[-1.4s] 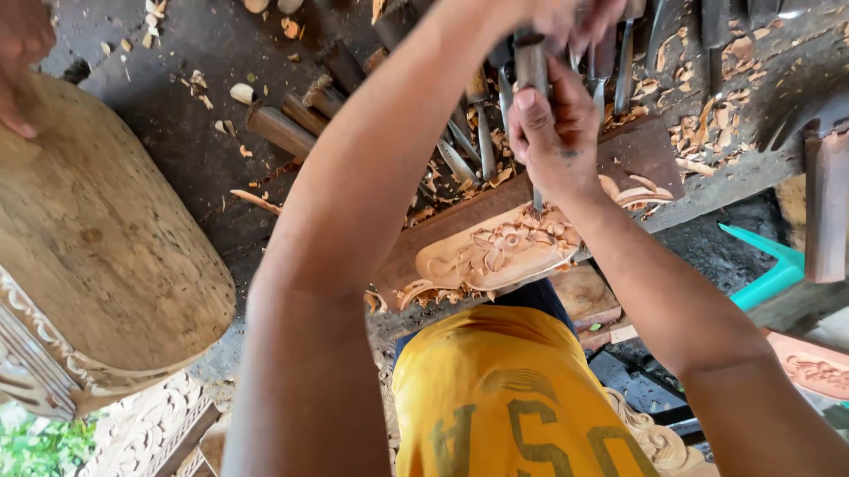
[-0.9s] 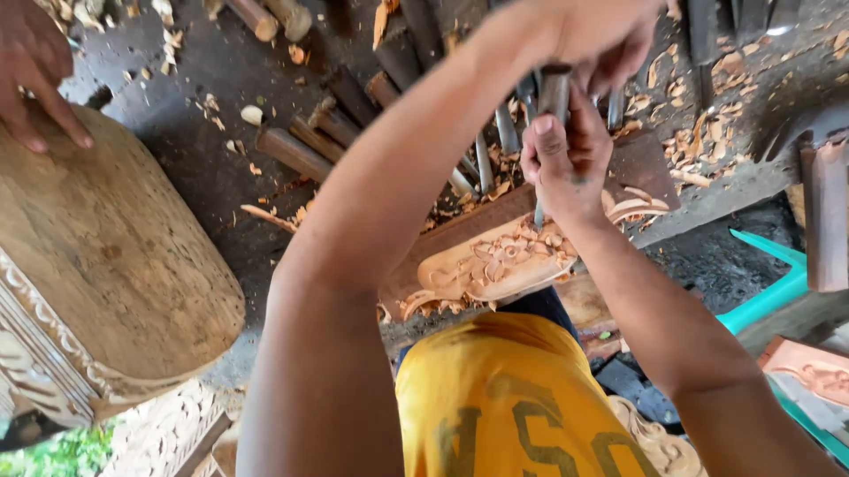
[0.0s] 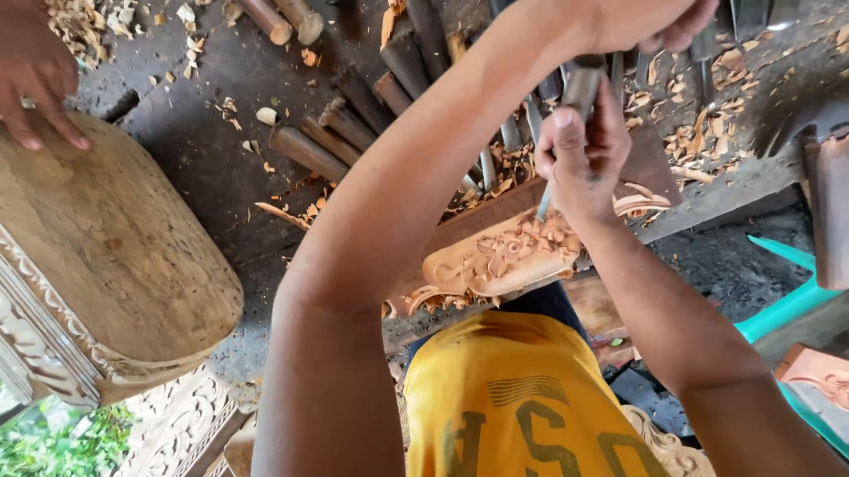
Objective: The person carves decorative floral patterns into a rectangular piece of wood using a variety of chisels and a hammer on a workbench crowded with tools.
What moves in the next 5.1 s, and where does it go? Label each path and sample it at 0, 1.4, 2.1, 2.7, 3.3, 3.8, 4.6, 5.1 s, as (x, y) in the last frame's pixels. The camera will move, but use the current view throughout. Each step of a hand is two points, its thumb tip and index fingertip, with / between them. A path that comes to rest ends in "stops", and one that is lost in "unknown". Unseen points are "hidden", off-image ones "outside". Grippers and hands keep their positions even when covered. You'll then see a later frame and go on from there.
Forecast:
narrow wooden-handled chisel: (570, 126) (576, 139) (621, 168) (586, 211) (450, 155) (413, 205) (463, 217) (469, 220)
claw hammer with wooden handle: (830, 189) (830, 189) (830, 189) (830, 189) (830, 189) (830, 189) (693, 158) (386, 187)
left hand: outside/(660, 35) (746, 68)/(664, 139) (844, 99)/(758, 138) (809, 83)/(764, 111) (501, 211)/(499, 197) (464, 221)/(450, 206) (504, 219)/(504, 218) (493, 219)/(498, 220)
right hand: (568, 114)/(576, 67) (569, 153)/(584, 102) (610, 166)/(653, 128) (637, 168)/(647, 156) (433, 170)/(451, 141) (640, 196)/(640, 163) (656, 164)/(671, 141) (355, 241)/(315, 270)

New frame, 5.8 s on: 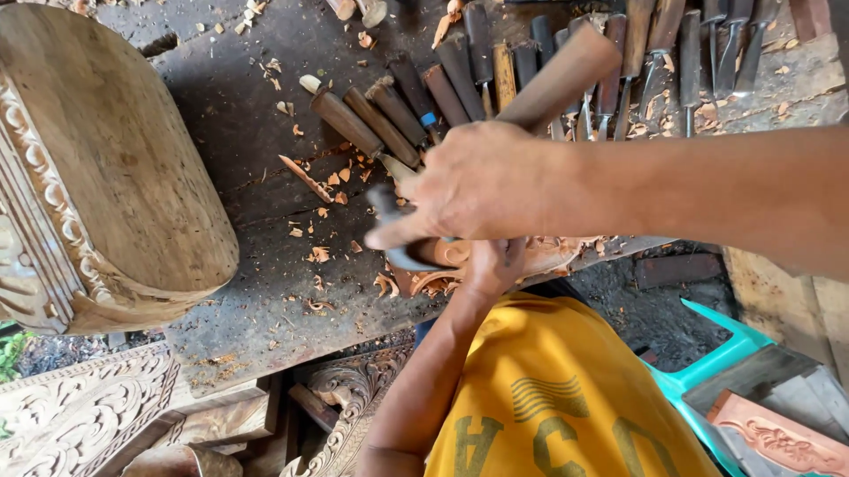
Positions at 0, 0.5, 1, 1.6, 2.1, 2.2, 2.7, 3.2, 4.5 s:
narrow wooden-handled chisel: hidden hidden hidden hidden (442, 253) (439, 234) (483, 196) hidden (594, 87)
claw hammer with wooden handle: (488, 143) (506, 154) (526, 141) (521, 147) (698, 152) (761, 159) (756, 139) stops
left hand: (521, 229)/(525, 225) (517, 229)/(517, 220) (518, 229)/(513, 211) (507, 225)/(492, 199) (488, 239)/(481, 230) (485, 226)/(483, 221) (524, 201)/(514, 200) (515, 216)/(514, 216) (542, 162)/(522, 158)
right hand: (448, 222)/(373, 240) (482, 263)/(386, 232) (478, 239)/(393, 245) (468, 232)/(386, 234) (688, 195)/(688, 128) (744, 191)/(772, 141) (624, 156)/(621, 122) (380, 208)/(379, 215) (577, 108)/(571, 76)

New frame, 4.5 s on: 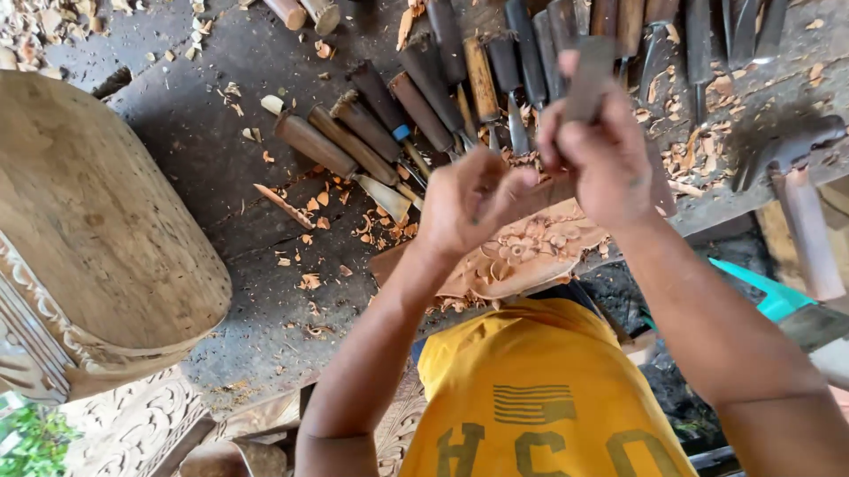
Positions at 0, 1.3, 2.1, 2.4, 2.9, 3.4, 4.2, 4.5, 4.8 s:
narrow wooden-handled chisel: (581, 106) (596, 133) (580, 143) hidden hidden hidden (544, 150) (573, 136) (646, 129)
left hand: (531, 178)/(509, 172) (734, 60)/(703, 59) (725, 46)/(701, 68) (636, 84)/(661, 74) (588, 87)/(608, 57) (560, 89)/(589, 79) (478, 97)/(469, 72) (420, 157)/(427, 146) (420, 247)/(422, 240)
right hand: (561, 132)/(556, 91) (602, 144)/(605, 108) (580, 155)/(590, 106) (564, 172)/(560, 158) (542, 156)/(542, 145) (530, 158)/(528, 155) (551, 126)/(547, 113) (580, 109)/(568, 103) (673, 95)/(660, 88)

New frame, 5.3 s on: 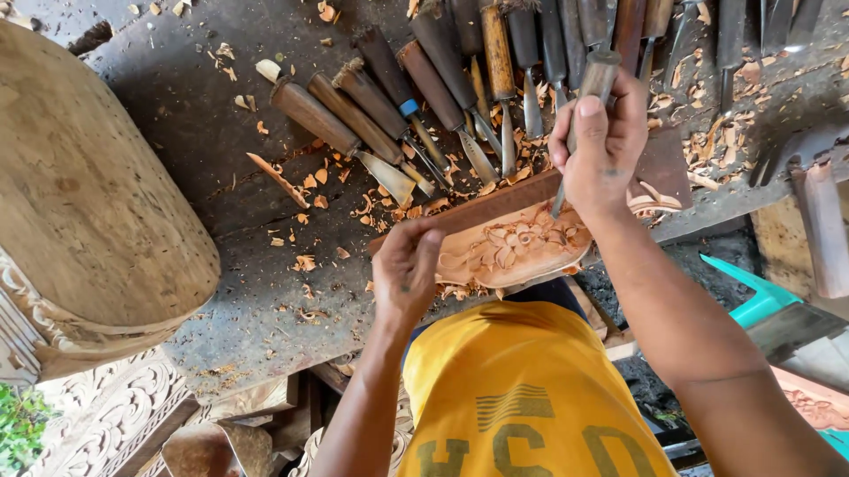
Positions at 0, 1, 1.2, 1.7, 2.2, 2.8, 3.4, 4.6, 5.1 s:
narrow wooden-handled chisel: (581, 130) (595, 121) (597, 119) (616, 143) (659, 127) hidden hidden (616, 133) (634, 218)
reddish wood panel with floral carving: (531, 228) (515, 218) stops
left hand: (435, 233)/(436, 221) (667, 63)/(638, 92) (782, 70)/(715, 109) (813, 103)/(704, 151) unknown
right hand: (592, 102)/(592, 75) (591, 123)/(598, 90) (583, 128)/(597, 96) (610, 131)/(639, 102) (684, 123)/(653, 108) (611, 124)/(600, 110) (608, 150)/(593, 136) (640, 115)/(640, 108) (648, 224)/(673, 199)

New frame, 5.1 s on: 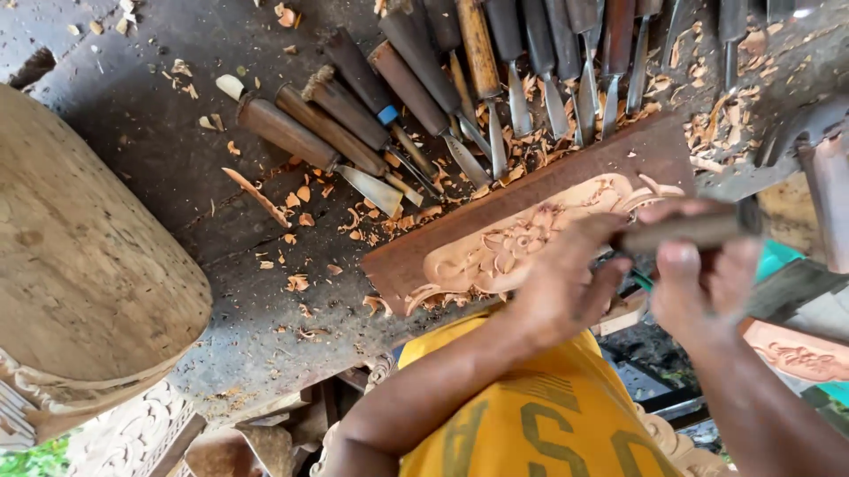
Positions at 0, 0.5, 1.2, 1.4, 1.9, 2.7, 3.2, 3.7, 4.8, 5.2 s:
narrow wooden-handled chisel: (659, 236) (649, 261) (645, 221) (647, 227) (652, 237) hidden hidden (537, 338) (643, 224) (618, 205)
left hand: (620, 267)/(620, 221) (640, 277)/(650, 240) (643, 234)/(633, 203) (641, 242)/(632, 212) (645, 245)/(637, 218) (609, 297)/(579, 295) (587, 303)/(542, 308) (577, 315)/(533, 313) (634, 242)/(624, 196) (619, 224)/(574, 185)
right hand: (675, 243)/(700, 216) (666, 288)/(670, 260) (670, 236)/(658, 217) (667, 241)/(656, 221) (754, 207)/(730, 215) (591, 326)/(599, 310) (546, 336)/(561, 317) (560, 359)/(573, 336) (686, 231)/(657, 218) (645, 203)/(609, 203)

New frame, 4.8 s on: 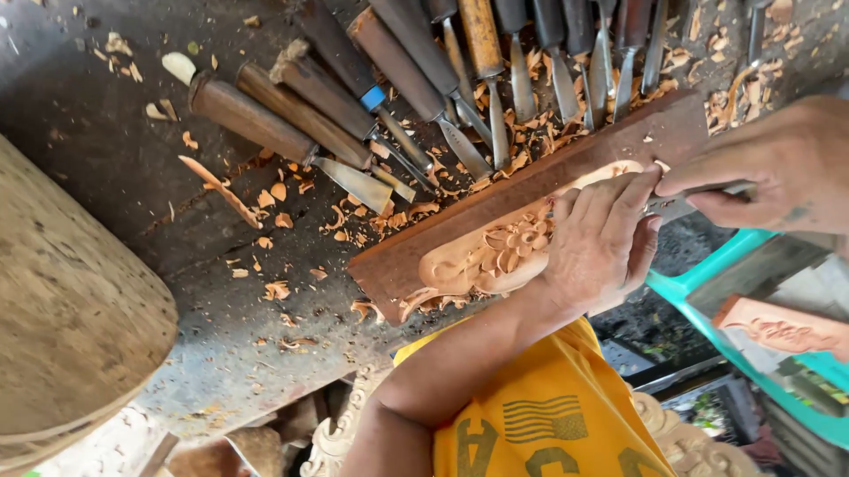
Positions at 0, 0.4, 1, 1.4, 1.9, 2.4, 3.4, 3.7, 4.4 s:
narrow wooden-handled chisel: (659, 201) (639, 182) (691, 87) (704, 88) (724, 111) (660, 83) (748, 285) (713, 248) (716, 210)
left hand: (652, 223)/(647, 173) (640, 205)/(593, 161) (526, 189)/(513, 155) (475, 227)/(463, 211) (471, 234)/(463, 221) (467, 230)/(461, 217) (715, 290)/(754, 257) (703, 259)/(741, 220) (712, 228)/(736, 179)
right hand: (700, 205)/(669, 192) (668, 179)/(623, 179) (738, 37)/(676, 33) (711, 79)/(687, 50) (779, 102)/(704, 80) (731, 53)/(670, 56) (784, 305)/(777, 274) (714, 265)/(714, 238) (735, 224)/(712, 195)

